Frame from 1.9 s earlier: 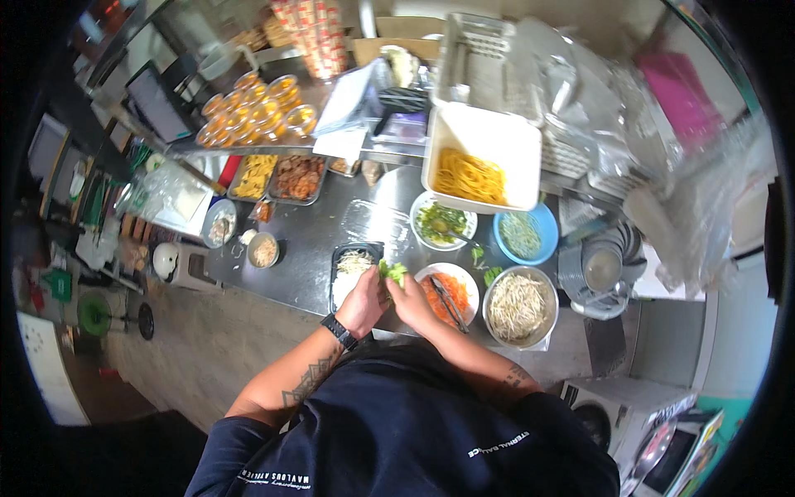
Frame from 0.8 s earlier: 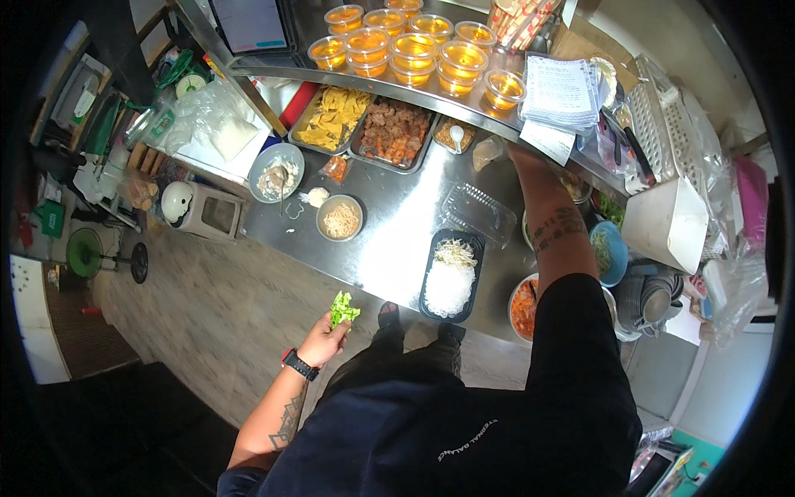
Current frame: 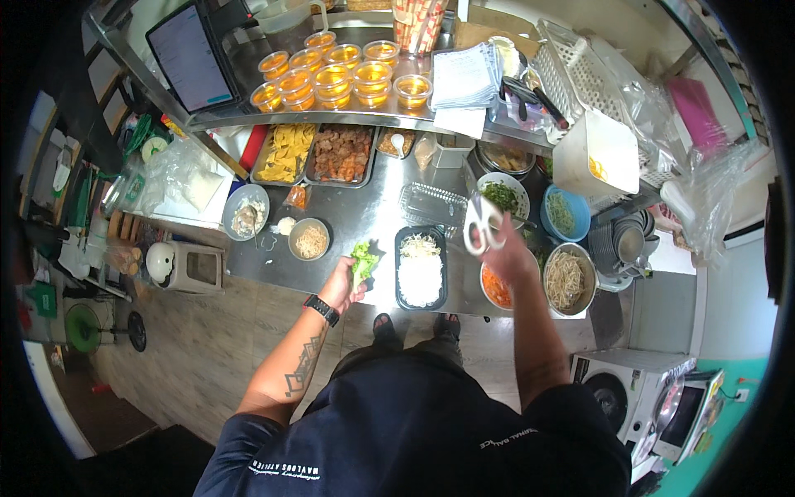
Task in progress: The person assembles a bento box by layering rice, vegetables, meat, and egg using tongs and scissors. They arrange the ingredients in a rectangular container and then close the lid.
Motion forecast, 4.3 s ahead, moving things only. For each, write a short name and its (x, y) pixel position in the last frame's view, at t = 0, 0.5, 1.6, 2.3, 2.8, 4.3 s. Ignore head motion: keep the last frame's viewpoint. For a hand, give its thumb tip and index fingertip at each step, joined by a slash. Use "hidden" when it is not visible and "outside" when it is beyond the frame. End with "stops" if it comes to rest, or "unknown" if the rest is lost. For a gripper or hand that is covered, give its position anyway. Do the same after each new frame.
green lettuce leaves: (363, 262) (401, 251) (412, 247) (418, 248) stops
white-handled scissors: (481, 219) (442, 312) (434, 288) (425, 282) stops
left hand: (356, 264)/(363, 269) (391, 254)/(390, 248) (401, 243)/(400, 242) (405, 246)/(405, 246) (407, 244)/(403, 246) (412, 247)/(413, 250)
right hand: (509, 213)/(482, 214) (429, 314)/(428, 305) (425, 284)/(421, 298) (414, 275)/(417, 287) stops

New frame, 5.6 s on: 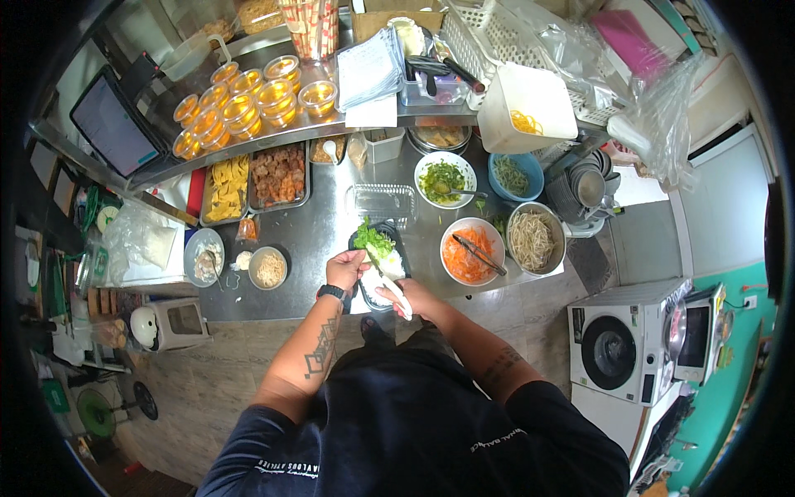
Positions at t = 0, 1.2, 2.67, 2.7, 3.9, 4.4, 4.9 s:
white-handled scissors: (386, 282) (423, 287) hidden hidden (423, 266) stops
left hand: (363, 252)/(364, 252) (368, 230)/(366, 226) (363, 260)/(358, 247) (362, 259)/(357, 247) (308, 384)/(308, 388) (351, 413)/(351, 414) (347, 403)/(346, 398)
right hand: (376, 287)/(387, 299) (426, 302)/(436, 280) (390, 273)/(389, 260) (385, 268)/(383, 255) (506, 176)/(509, 169) (507, 191)/(507, 173) (497, 198)/(501, 183)

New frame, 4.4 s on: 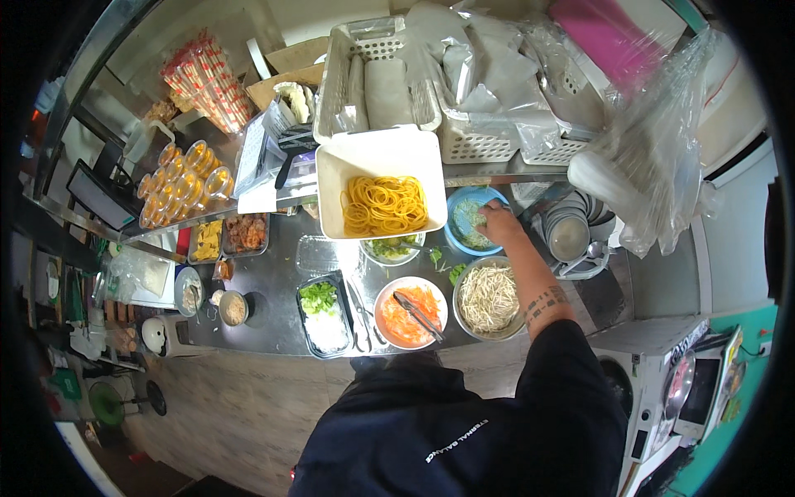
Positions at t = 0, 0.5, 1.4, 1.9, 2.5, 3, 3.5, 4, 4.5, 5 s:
handful of shredded cucumber: hidden (472, 231) (359, 282) (321, 307) (318, 317) (318, 310) stops
handful of shredded cucumber: hidden hidden hidden hidden hidden hidden hidden (432, 264) (326, 305) (313, 309)
left hand: (314, 437)/(315, 438) (312, 428)/(312, 423) (317, 317)/(309, 299) (324, 317)/(317, 305) (329, 325)/(313, 309) (285, 385)/(273, 381) (297, 395)/(285, 391) (323, 320)/(315, 305) (323, 317)/(317, 305) (311, 320)/(308, 311)
right hand: (478, 236)/(480, 215) (467, 243)/(473, 225) (361, 283)/(353, 275) (338, 305)/(330, 297) (324, 318)/(318, 308) (454, 234)/(456, 226) (482, 247)/(483, 238) (425, 260)/(422, 253) (332, 307)/(332, 303) (321, 305)/(321, 302)

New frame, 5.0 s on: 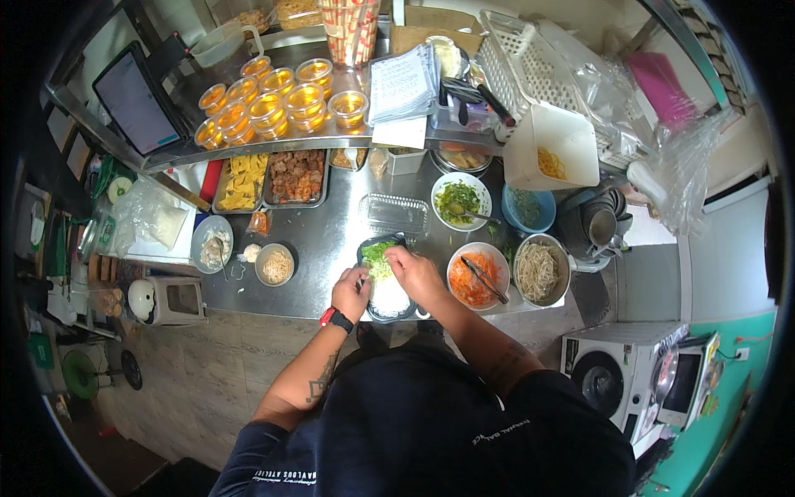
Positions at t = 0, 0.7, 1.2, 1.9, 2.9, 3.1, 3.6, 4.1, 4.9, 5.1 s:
small metal tongs: (484, 280) (484, 280) (496, 282) (512, 275) (489, 285) (441, 273) (402, 259) (403, 261) (493, 278) (483, 274)
small grey bowl of shredded meat: (275, 265) (275, 265) (275, 265) (275, 265) (275, 265) (275, 265) (275, 265) (275, 265) (275, 266) (289, 282)
portion of shredded carrot: hidden hidden hidden hidden (475, 272) (425, 264) (386, 255) stops
left hand: (368, 281)/(365, 272) (363, 290)/(359, 278) (351, 301)/(347, 292) (358, 307)/(352, 292) (365, 295)/(358, 270) (363, 298)/(358, 272) (365, 287)/(364, 260) (362, 293)/(353, 265) (276, 276)/(274, 268) (287, 295)/(282, 285)
right hand: (391, 263)/(390, 261) (405, 275)/(405, 265) (491, 284)/(500, 273) (507, 279)/(512, 271) (488, 295)/(494, 283) (450, 287)/(455, 270) (404, 272)/(407, 258) (407, 275)/(412, 263) (498, 281)/(508, 280) (492, 280)/(495, 271)

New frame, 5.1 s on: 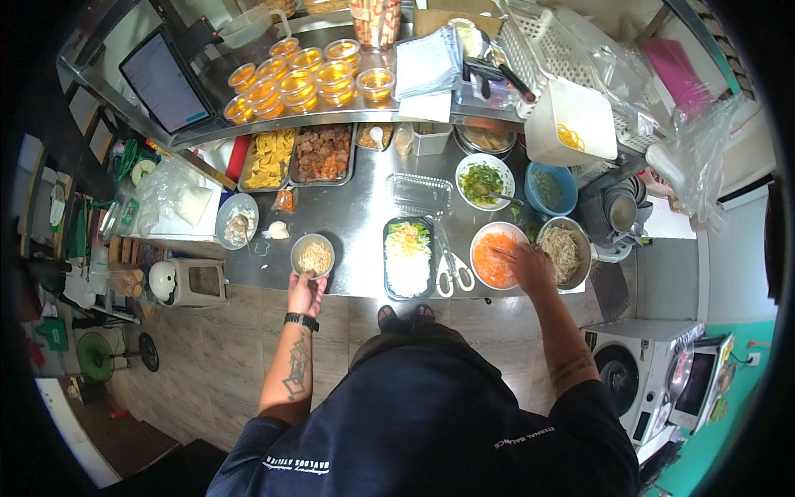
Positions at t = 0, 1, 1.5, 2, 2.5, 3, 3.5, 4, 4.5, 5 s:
small grey bowl of shredded meat: (313, 256) (275, 327) (276, 396) (279, 371) (286, 297) (331, 271) (364, 271) (362, 273) (372, 279) (355, 283)
long steel tongs: hidden hidden hidden hidden (403, 216) (378, 284) (397, 292) (436, 282) (432, 294) (432, 291)
portion of shredded meat: hidden hidden hidden hidden hidden hidden (366, 263) (409, 251) (407, 273) (411, 273)
left hand: (311, 272)/(305, 263) (272, 347)/(269, 343) (282, 416)/(279, 414) (286, 390)/(278, 390) (297, 309)/(286, 297) (346, 280)/(327, 258) (366, 280)/(353, 264) (364, 280)/(351, 269) (372, 287)/(358, 275) (356, 294)/(343, 283)
right hand: (514, 261)/(517, 253) (438, 116)/(435, 101) (419, 112)/(417, 99) (428, 119)/(425, 103) (415, 239)/(413, 234) (395, 316)/(401, 287) (414, 317)/(415, 295) (454, 310)/(458, 288) (450, 318)/(456, 301) (447, 317)/(451, 298)

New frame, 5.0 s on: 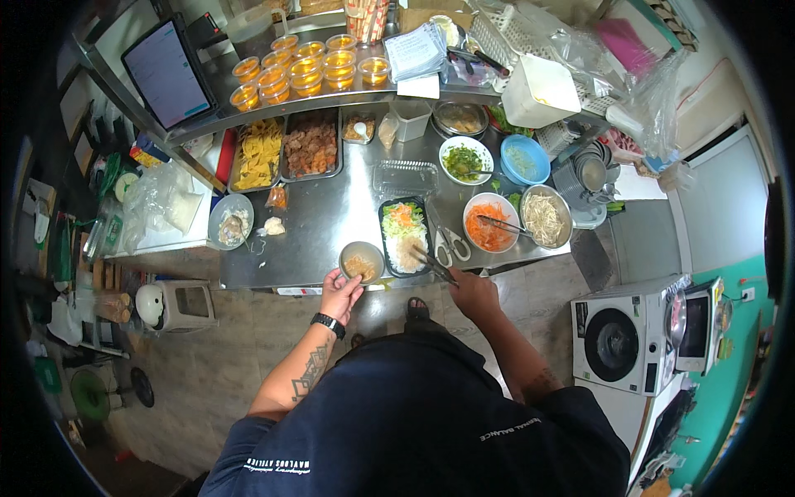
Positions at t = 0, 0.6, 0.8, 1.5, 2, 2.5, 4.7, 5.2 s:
white-handled scissors: (446, 236) (446, 236) (446, 236) (446, 236) (446, 236) (447, 242) (435, 286) (421, 276)
small grey bowl of shredded meat: (361, 262) (346, 263) (344, 263) (294, 233) stops
long steel tongs: (434, 263) (443, 265) (434, 261) (405, 261) (343, 254) (299, 170) (378, 259) (391, 262)
left hand: (359, 279)/(343, 272) (344, 274)/(334, 269) (344, 275)/(332, 270) (296, 248)/(298, 247) (359, 257)/(369, 265) (296, 180)/(294, 195) (368, 280)/(371, 288) (380, 283)/(381, 292)
right hand: (452, 286)/(452, 268) (459, 288)/(459, 261) (461, 282)/(458, 255) (422, 289)/(428, 268) (421, 266)/(412, 258) (449, 265)/(457, 251) (425, 294)/(431, 284) (411, 273)/(411, 279)

